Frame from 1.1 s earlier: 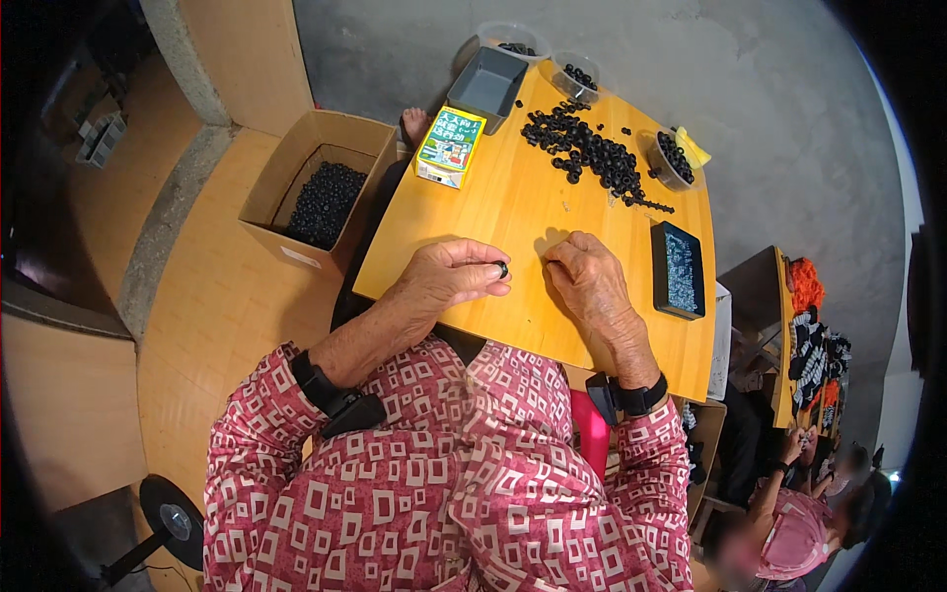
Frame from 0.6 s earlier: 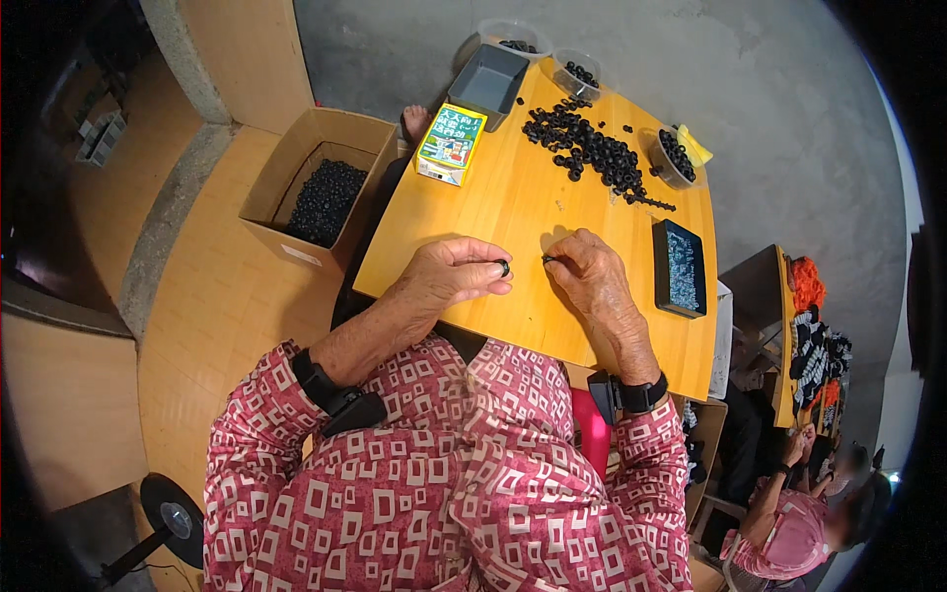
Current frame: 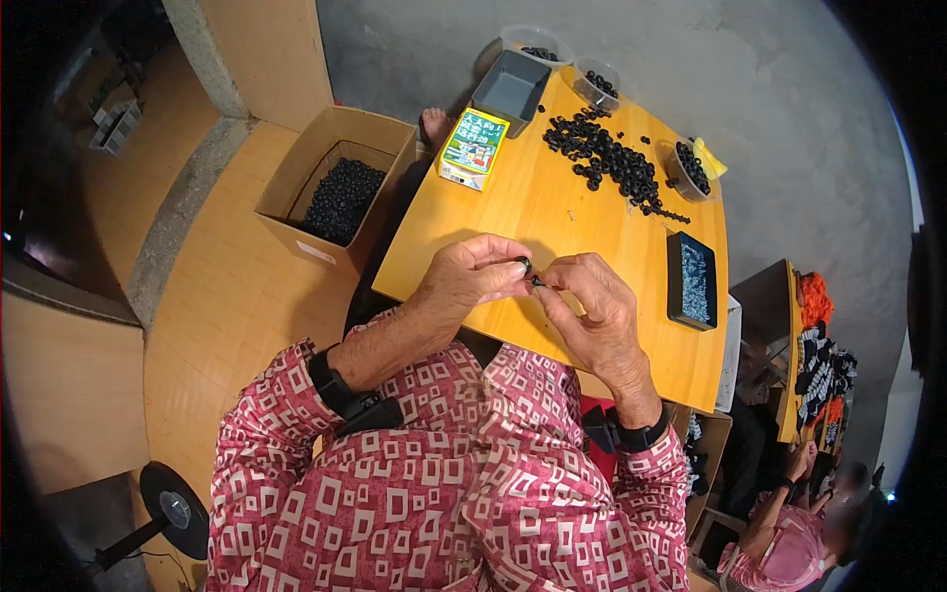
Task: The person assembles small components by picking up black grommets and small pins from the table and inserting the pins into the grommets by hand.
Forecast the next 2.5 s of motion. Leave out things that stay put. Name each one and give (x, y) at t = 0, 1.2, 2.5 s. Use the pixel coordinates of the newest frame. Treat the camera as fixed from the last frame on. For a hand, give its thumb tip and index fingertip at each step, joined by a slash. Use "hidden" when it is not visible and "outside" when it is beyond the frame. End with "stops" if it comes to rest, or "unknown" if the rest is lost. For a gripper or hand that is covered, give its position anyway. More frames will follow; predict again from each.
black round grommet: (524, 265) (530, 268) (538, 285)
left hand: (521, 267)/(524, 257) (522, 277)/(530, 258) (532, 288)/(541, 280)

